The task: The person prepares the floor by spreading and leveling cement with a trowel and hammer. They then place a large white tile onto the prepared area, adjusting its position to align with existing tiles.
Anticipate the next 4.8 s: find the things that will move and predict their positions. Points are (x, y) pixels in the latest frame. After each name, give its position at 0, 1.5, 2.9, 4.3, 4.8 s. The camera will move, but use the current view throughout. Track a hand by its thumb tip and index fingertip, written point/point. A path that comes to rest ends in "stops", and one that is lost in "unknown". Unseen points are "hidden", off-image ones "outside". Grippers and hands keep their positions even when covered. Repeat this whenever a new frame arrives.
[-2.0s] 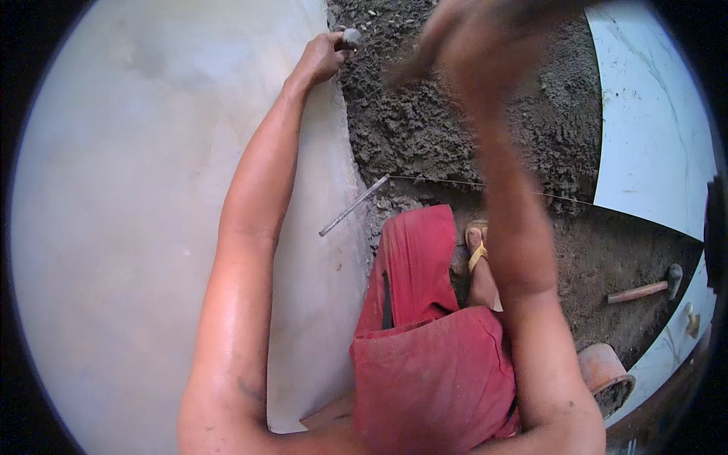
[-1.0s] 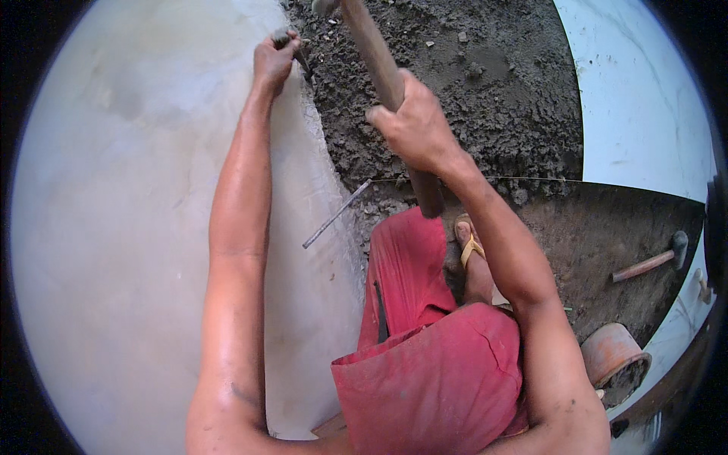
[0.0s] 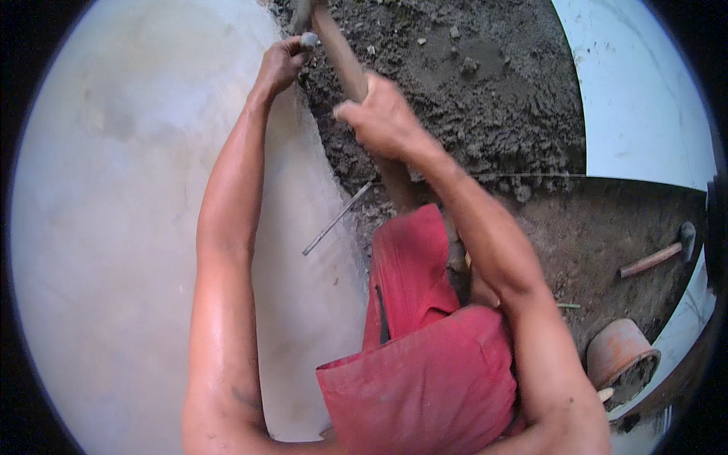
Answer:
long wooden-handled hammer: (356, 85) hidden (395, 48) (410, 73) (402, 46)
steel chisel with mushroomed head: (306, 48) (305, 41) (298, 44) (311, 67) (307, 72)
left hand: (305, 51)/(306, 42) (309, 49)/(310, 37) (308, 49)/(307, 41) (318, 75)/(319, 64) (314, 79)/(314, 67)
right hand: (339, 91)/(351, 78) outside (370, 71)/(381, 66) (384, 47)/(401, 46) outside

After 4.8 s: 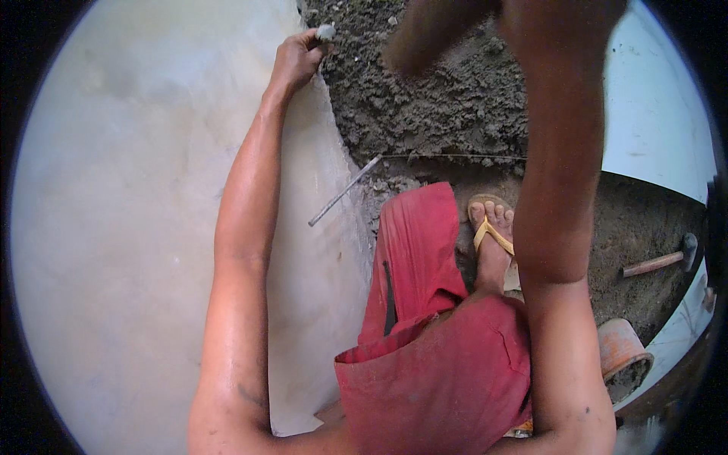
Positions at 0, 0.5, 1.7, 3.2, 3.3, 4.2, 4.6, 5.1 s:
long wooden-handled hammer: (449, 20) (427, 100) (426, 55) (398, 130) (398, 128) (446, 47) (399, 62) (387, 120)
steel chisel with mushroomed head: (324, 38) (313, 42) (314, 50) (332, 85) (327, 85) (332, 81) (323, 86) (330, 92)
left hand: (331, 45)/(332, 34) (325, 45)/(323, 37) (319, 53)/(320, 42) (345, 85)/(344, 75) (344, 85)/(343, 75) (339, 89)/(336, 80) (331, 89)/(326, 82) (337, 99)/(331, 94)
right hand: outside outside outside (406, 147)/(411, 125) (405, 157)/(407, 132) (419, 3)/outside (385, 113)/(388, 97) (388, 151)/(393, 128)

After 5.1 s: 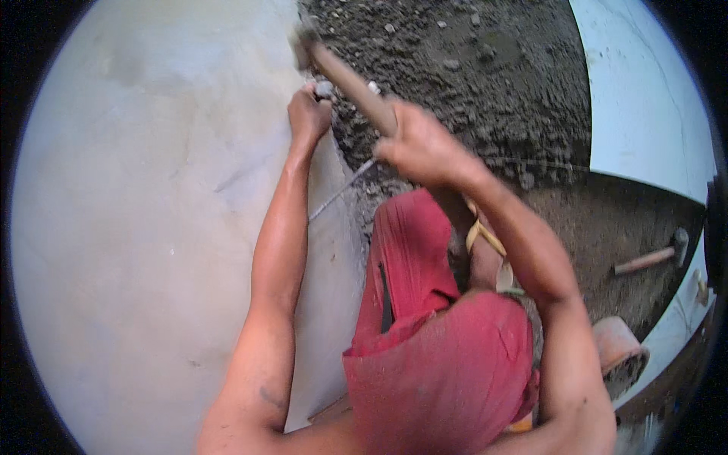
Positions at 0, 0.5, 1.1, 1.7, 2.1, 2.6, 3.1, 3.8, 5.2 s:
long wooden-handled hammer: (381, 116) (460, 73) (509, 101) (447, 115) (405, 106) (495, 59) (390, 108) (382, 96) (410, 52)
steel chisel with mushroomed head: (323, 92) (332, 85) (341, 89) (333, 94) (328, 95) (324, 51) (318, 64) (313, 61) (329, 71)
left hand: (330, 99)/(324, 94) (341, 92)/(339, 83) (344, 99)/(346, 87) (334, 103)/(337, 92) (336, 100)/(335, 93) (331, 58)/(333, 51) (328, 55)/(331, 52) (320, 64)/(322, 62) (328, 75)/(332, 64)
right hand: (381, 147)/(386, 125) (418, 94)/(436, 73) (469, 80)/(479, 65) (419, 48)/(432, 29) (404, 142)/(405, 117) (446, 62)/(456, 41) (379, 128)/(386, 109) (374, 116)/(379, 97) (379, 71)/(391, 57)

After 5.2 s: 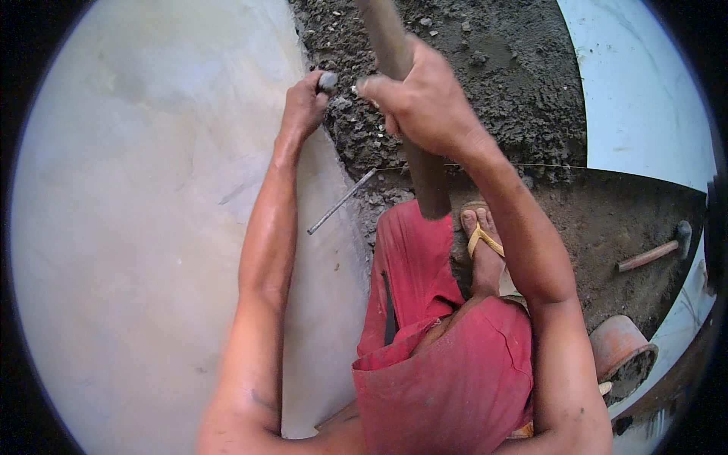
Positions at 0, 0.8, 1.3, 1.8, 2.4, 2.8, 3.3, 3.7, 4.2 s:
long wooden-handled hammer: (396, 63) (365, 103) (369, 41) (370, 37) (372, 30) (409, 109) (424, 104) (470, 77) (527, 227)
steel chisel with mushroomed head: (326, 84) (309, 75) (316, 68) (315, 69) (320, 68) (349, 105) (328, 100) (347, 110) (300, 135)
left hand: (326, 88)/(330, 77) (318, 72)/(313, 71) (316, 78)/(310, 79) (320, 76)/(312, 77) (322, 76)/(313, 76) (335, 100)/(338, 90) (329, 104)/(331, 97) (350, 120)/(348, 110) (296, 126)/(294, 122)
right hand: (367, 84)/(380, 69) (357, 112)/(368, 98) (337, 40)/(359, 6) unknown

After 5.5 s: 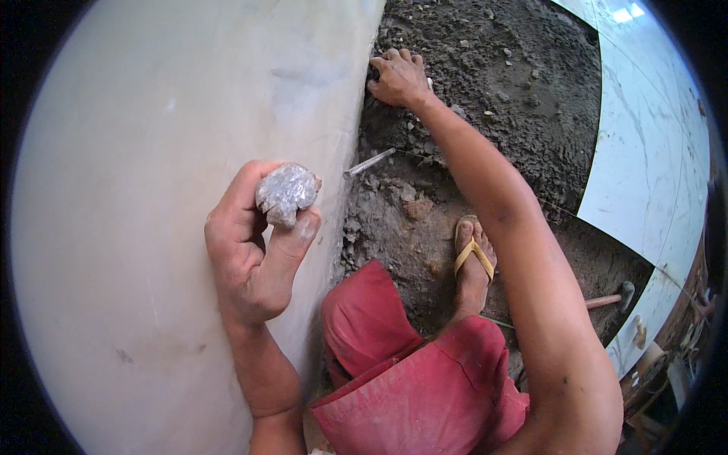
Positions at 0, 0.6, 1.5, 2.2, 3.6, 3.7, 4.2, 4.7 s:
steel chisel with mushroomed head: (287, 196) (292, 194) (336, 203) hidden hidden hidden hidden hidden
large white marble-pattern tile: (317, 430) (317, 430) (317, 430) (317, 430) outside outside (387, 453) outside
left hand: (307, 211)/(299, 180) (312, 206)/(304, 178) (354, 216)/(349, 205) (366, 443)/(361, 421) outside outside outside outside
right hand: (378, 79)/(376, 59) (368, 114)/(366, 93) (428, 126)/(428, 105) (516, 356)/(517, 352) (363, 421)/(379, 402) (362, 422)/(381, 400) (417, 400)/(424, 395) outside/(513, 444)

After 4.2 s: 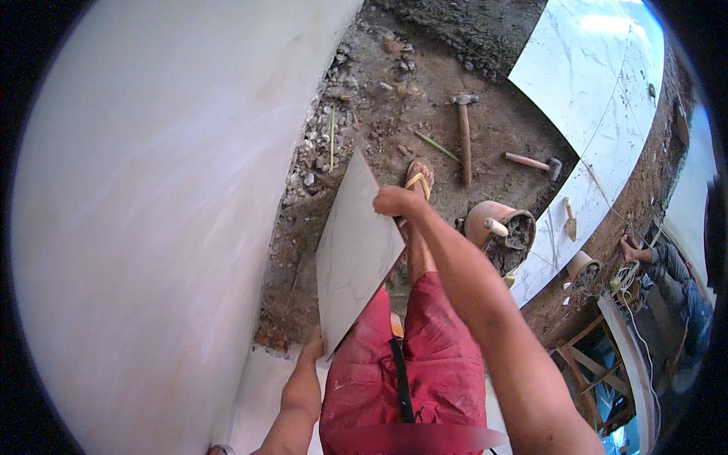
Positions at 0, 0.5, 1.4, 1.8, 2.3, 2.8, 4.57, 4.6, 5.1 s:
large white marble-pattern tile: (354, 250) (390, 248) (494, 2) outside outside outside outside outside outside
left hand: (321, 327)/(321, 329) (300, 326)/(303, 333) (384, 14)/(387, 7) outside (385, 6)/(386, 0) (374, 5)/(378, 1) (378, 13)/(374, 13) (380, 12)/(377, 13) (380, 6)/(381, 7)
right hand: (374, 209)/(379, 207) (475, 237)/(476, 235) (569, 76)/(554, 82) (546, 44)/(532, 49) (535, 40)/(525, 48) (519, 37)/(516, 44) (504, 74)/(505, 73) (505, 75)/(506, 75) (505, 84)/(507, 85)

